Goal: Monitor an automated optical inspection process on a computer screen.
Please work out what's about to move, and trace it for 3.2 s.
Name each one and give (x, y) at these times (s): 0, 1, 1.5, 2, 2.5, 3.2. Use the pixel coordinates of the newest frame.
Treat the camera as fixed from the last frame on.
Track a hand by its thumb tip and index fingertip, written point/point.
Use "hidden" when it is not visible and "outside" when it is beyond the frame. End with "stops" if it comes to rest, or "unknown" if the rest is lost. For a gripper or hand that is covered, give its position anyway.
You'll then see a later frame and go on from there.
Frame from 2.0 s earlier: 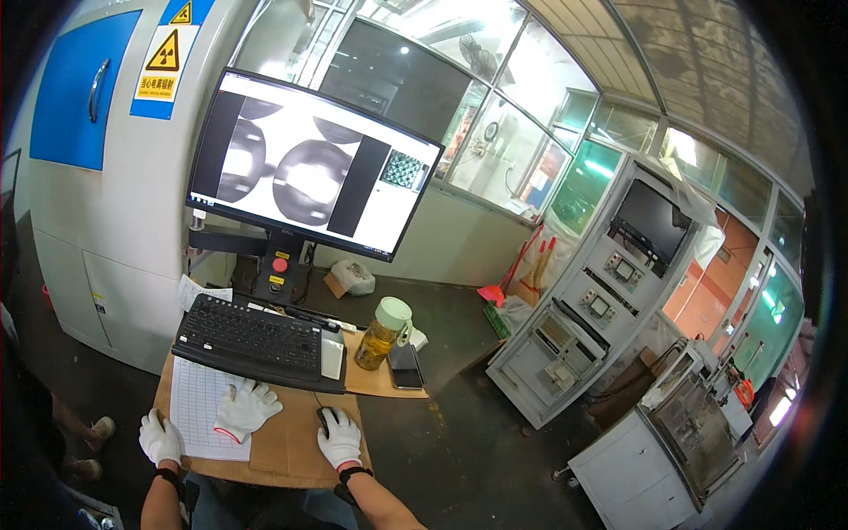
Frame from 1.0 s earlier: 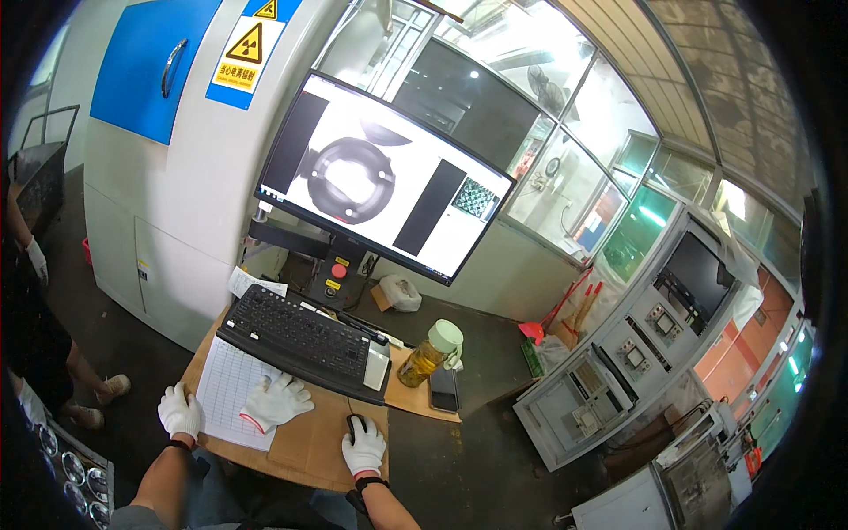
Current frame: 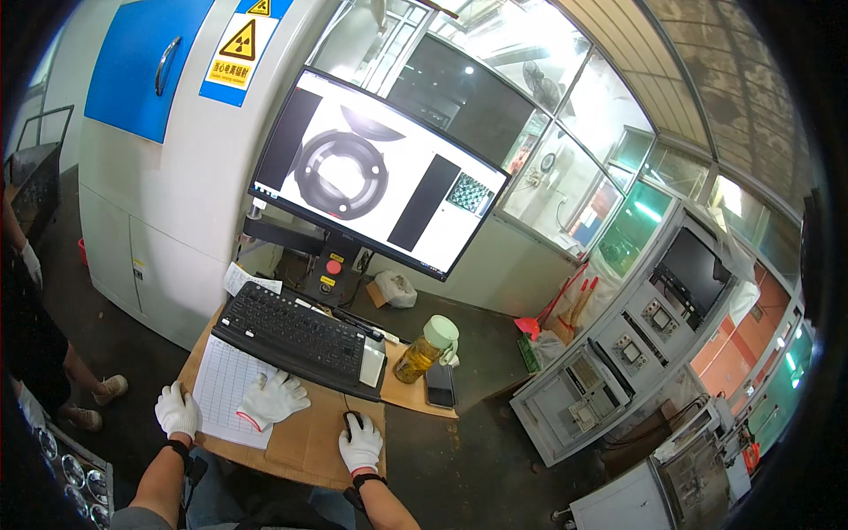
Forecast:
left hand: (186, 397)/(177, 385) (183, 394)/(175, 382) (182, 394)/(174, 382) (182, 395)/(174, 383) (177, 399)/(165, 384) (184, 490)/(178, 489)
right hand: (345, 432)/(349, 414) (343, 431)/(349, 414) (342, 432)/(347, 415) (342, 432)/(347, 415) (338, 429)/(349, 412) (329, 479)/(337, 462)

